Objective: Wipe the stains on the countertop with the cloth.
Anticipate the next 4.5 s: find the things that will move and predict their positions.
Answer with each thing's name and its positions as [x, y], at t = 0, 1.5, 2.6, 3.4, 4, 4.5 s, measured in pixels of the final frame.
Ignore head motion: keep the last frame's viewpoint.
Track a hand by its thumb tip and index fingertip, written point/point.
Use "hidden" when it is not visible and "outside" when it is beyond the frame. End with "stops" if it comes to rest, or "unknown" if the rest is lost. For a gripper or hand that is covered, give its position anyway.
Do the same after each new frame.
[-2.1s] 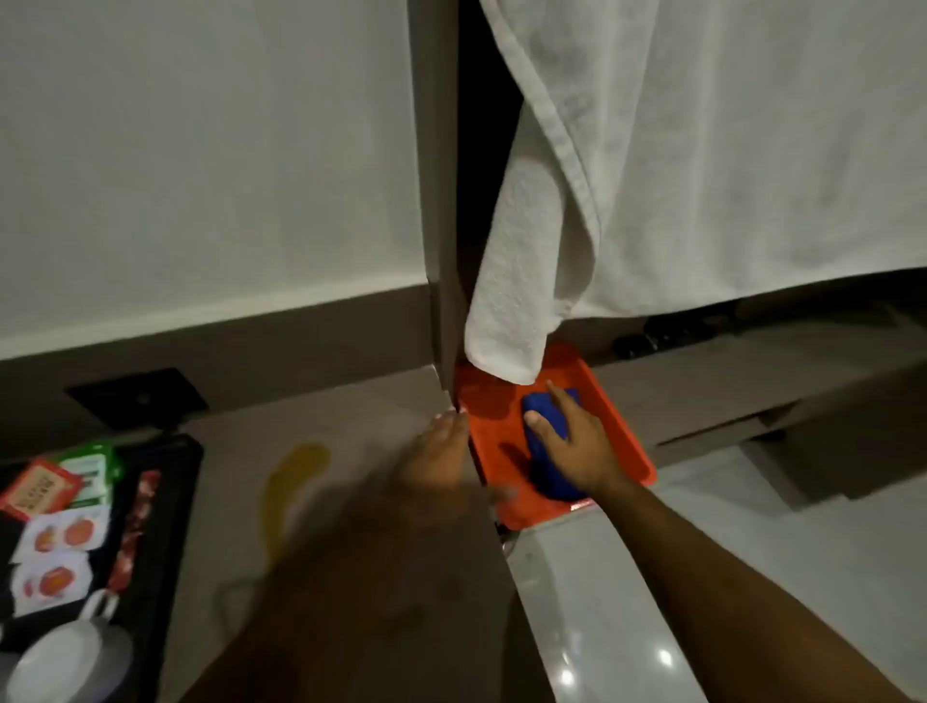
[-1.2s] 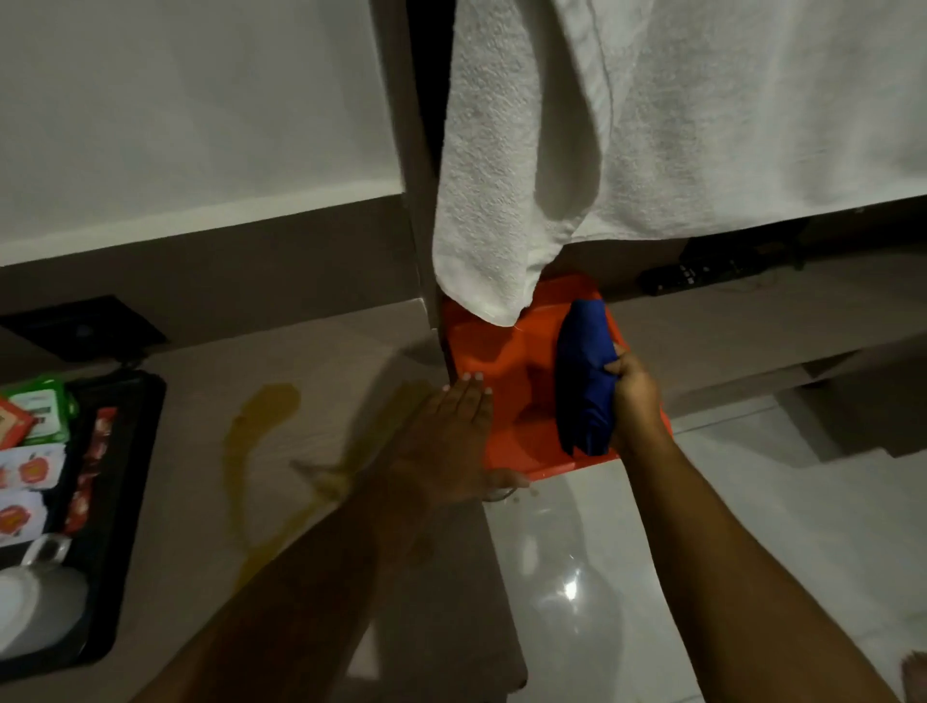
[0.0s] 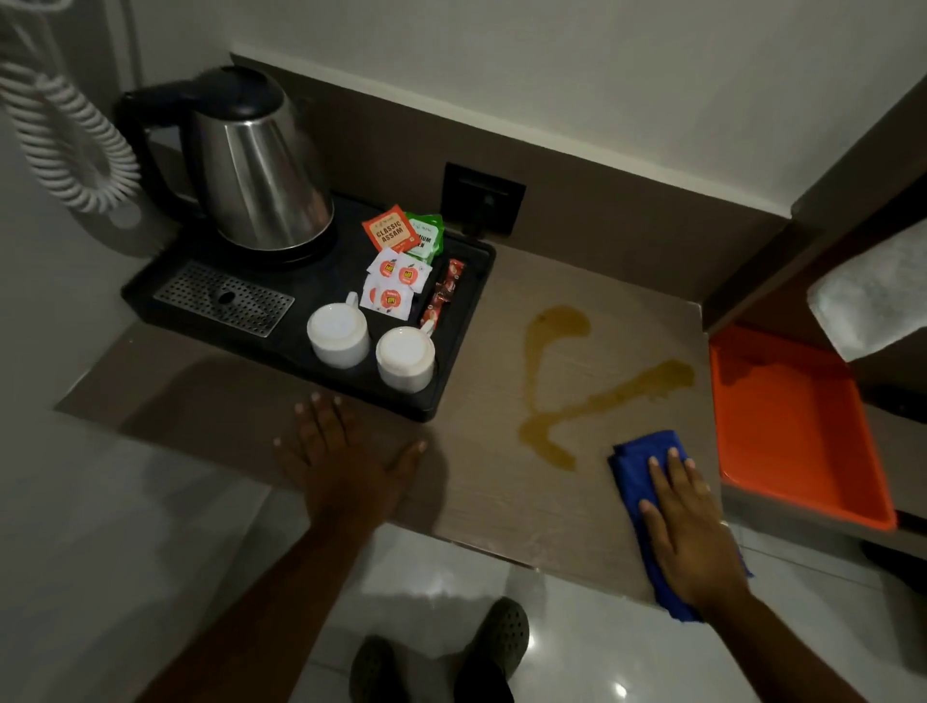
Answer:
blue cloth: [663, 519] [597, 527] [603, 498] [660, 468] [648, 466] [669, 470]
right hand: [650, 502]/[662, 460] [571, 526]/[580, 473] [575, 499]/[583, 446] [635, 449]/[663, 419] [624, 445]/[651, 417] [650, 454]/[673, 426]

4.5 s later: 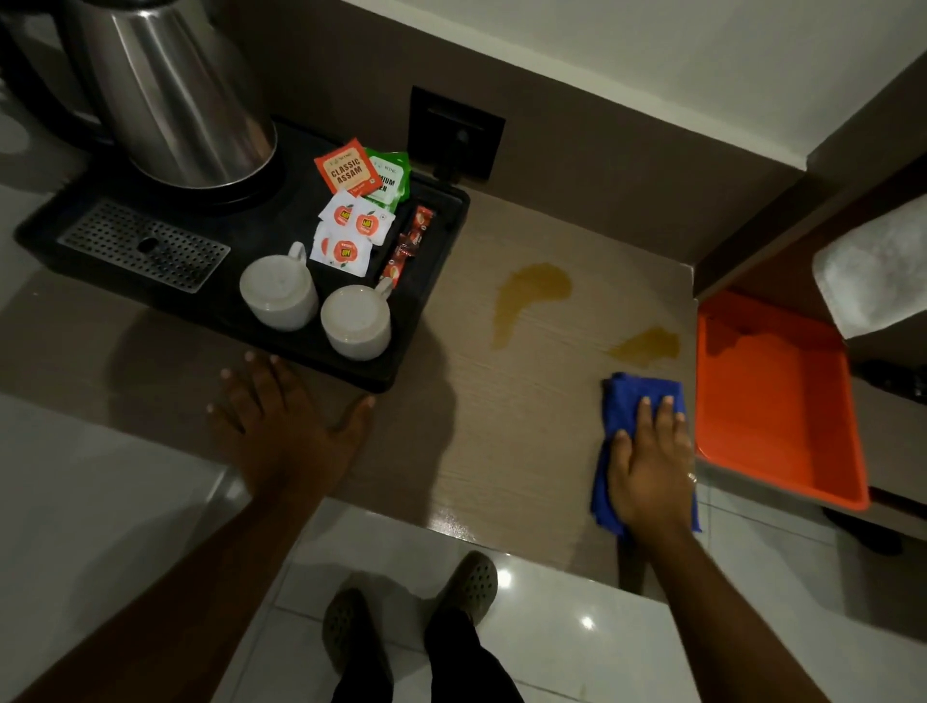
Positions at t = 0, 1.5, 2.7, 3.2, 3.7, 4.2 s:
blue cloth: [642, 449] [610, 409] [599, 320] [562, 360] [572, 353] [651, 476]
right hand: [622, 432]/[650, 402] [584, 401]/[597, 362] [580, 313]/[588, 283] [544, 363]/[549, 324] [542, 334]/[585, 319] [630, 463]/[657, 431]

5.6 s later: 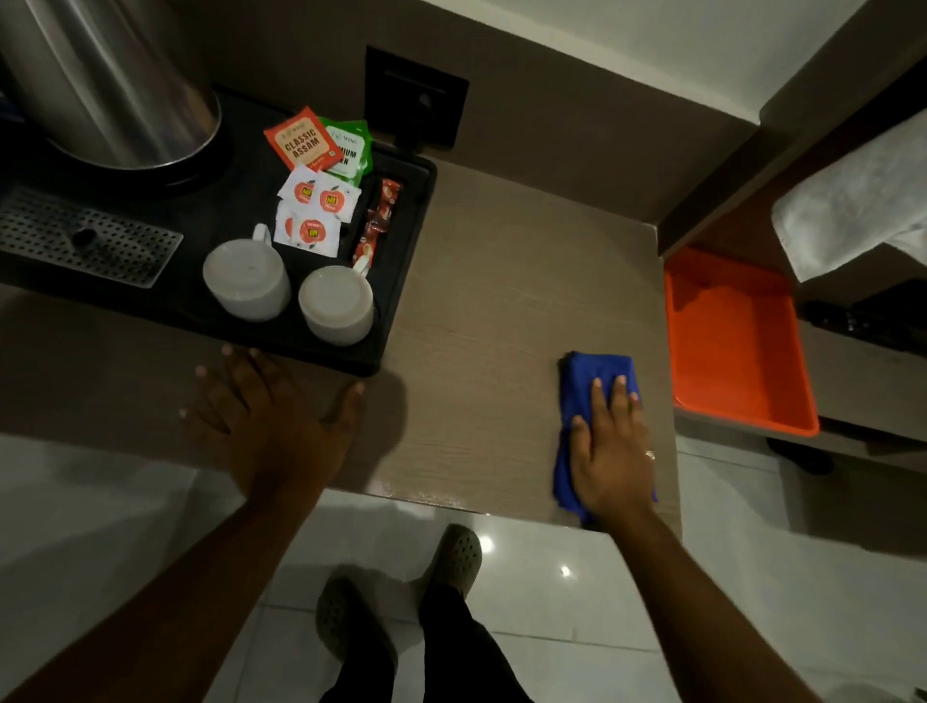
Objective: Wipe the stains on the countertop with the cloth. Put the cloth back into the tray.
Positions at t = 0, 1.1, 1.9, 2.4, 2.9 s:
blue cloth: [597, 432] [450, 421] [701, 402] [880, 393] [729, 361]
left hand: [357, 390]/[252, 357] [352, 386]/[258, 364] [519, 409]/[493, 306] [760, 351]/[722, 298] [722, 352]/[694, 301]
right hand: [576, 417]/[597, 381] [394, 430]/[412, 373] [758, 378]/[739, 368] [922, 376]/[893, 367] [707, 342]/[720, 325]

